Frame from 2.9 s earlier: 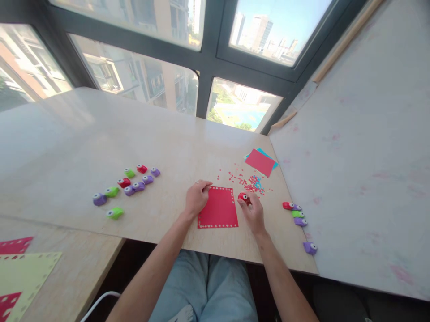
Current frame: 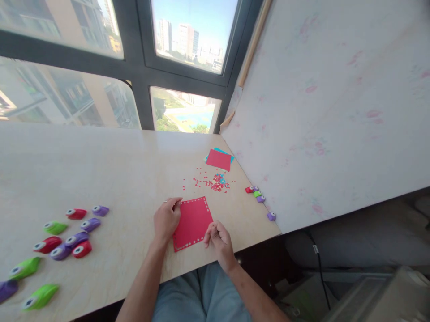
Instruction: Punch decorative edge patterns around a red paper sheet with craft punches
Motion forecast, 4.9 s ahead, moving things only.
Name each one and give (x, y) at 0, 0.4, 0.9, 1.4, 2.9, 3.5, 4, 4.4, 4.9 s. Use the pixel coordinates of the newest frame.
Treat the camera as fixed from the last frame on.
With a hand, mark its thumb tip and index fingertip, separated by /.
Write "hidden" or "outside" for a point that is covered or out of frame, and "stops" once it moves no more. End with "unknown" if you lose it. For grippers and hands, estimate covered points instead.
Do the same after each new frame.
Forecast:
purple craft punch: (261, 199) (261, 199) (261, 199) (261, 199) (261, 199) (235, 205) (221, 202) (212, 200) (209, 200)
right hand: (213, 225)/(208, 234) (250, 208)/(245, 216) (252, 205)/(247, 213) (251, 204)/(253, 204) (253, 201)/(261, 194) (235, 203)/(234, 201) (220, 204)/(217, 196) (213, 202)/(209, 197) (210, 201)/(205, 197)

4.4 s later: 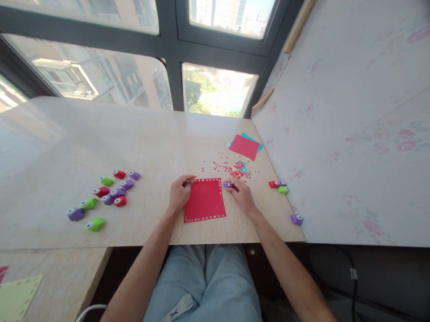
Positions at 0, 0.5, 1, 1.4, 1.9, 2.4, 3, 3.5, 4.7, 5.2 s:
purple craft punch: (228, 185) (224, 185) (223, 186) (221, 189) (220, 193) stops
right hand: (228, 187)/(224, 182) (225, 186)/(220, 181) (224, 188)/(219, 183) (222, 191)/(217, 184) (221, 197)/(216, 190) (222, 198)/(219, 192) (223, 195)/(220, 190) (222, 196)/(220, 191) (219, 190)/(227, 198) (218, 192)/(228, 200)

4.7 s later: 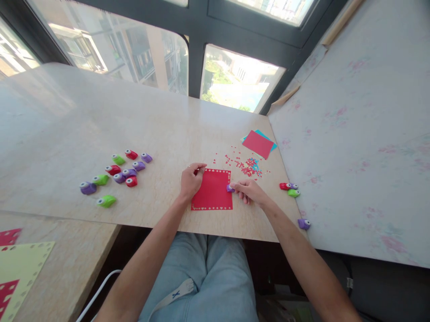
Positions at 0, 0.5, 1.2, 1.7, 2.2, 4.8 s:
red paper sheet with punched border: (213, 190) (213, 190) (211, 190) (211, 190) (210, 191) (219, 199)
purple craft punch: (230, 188) (230, 188) (230, 188) (231, 184) (249, 171) (147, 182)
left hand: (203, 168)/(207, 167) (203, 168)/(207, 167) (202, 169)/(206, 167) (200, 169)/(204, 168) (200, 169)/(203, 168) (206, 177)/(212, 175)
right hand: (231, 184)/(237, 193) (230, 186)/(238, 195) (232, 184)/(236, 193) (228, 187)/(227, 181) (249, 173)/(247, 169) (147, 196)/(143, 184)

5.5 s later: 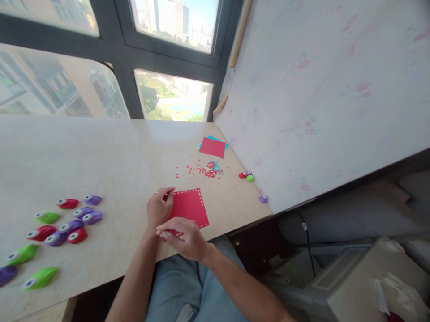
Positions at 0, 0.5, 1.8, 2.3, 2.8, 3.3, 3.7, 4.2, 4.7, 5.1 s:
purple craft punch: (263, 199) (263, 199) (252, 189) (235, 190) (223, 192) (204, 192) (203, 189) (203, 190) (202, 192) (201, 195)
right hand: (163, 233)/(156, 232) (260, 210)/(262, 198) (253, 191)/(251, 182) (235, 194)/(228, 191) (220, 194)/(217, 187) (204, 193)/(200, 189) (203, 192)/(199, 188) (202, 193)/(199, 189) (202, 195)/(198, 189) (201, 198)/(196, 193)

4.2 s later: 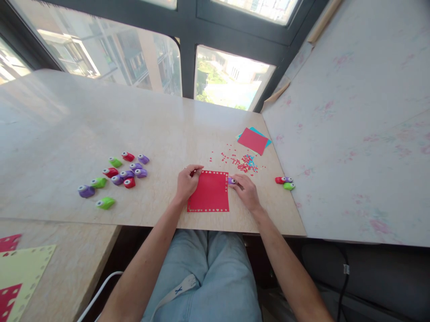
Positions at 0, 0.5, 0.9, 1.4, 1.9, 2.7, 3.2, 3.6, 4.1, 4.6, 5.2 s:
red paper sheet with punched border: (209, 191) (209, 192) (209, 189) (208, 185) (210, 185) (210, 182) (209, 179) (209, 181) stops
left hand: (200, 170)/(204, 168) (200, 170)/(204, 168) (200, 168)/(203, 167) (197, 165)/(201, 163) (198, 165)/(203, 164) (206, 172)/(206, 168) (207, 165)/(206, 171) (208, 166)/(207, 172) stops
right hand: (231, 183)/(229, 178) (230, 185)/(228, 178) (228, 187)/(226, 181) (228, 189)/(225, 182) (228, 188)/(225, 181) (228, 187)/(226, 179) (228, 186)/(226, 179) (228, 186)/(227, 179) (228, 186)/(227, 179) (228, 186)/(227, 179) (236, 177)/(239, 186)

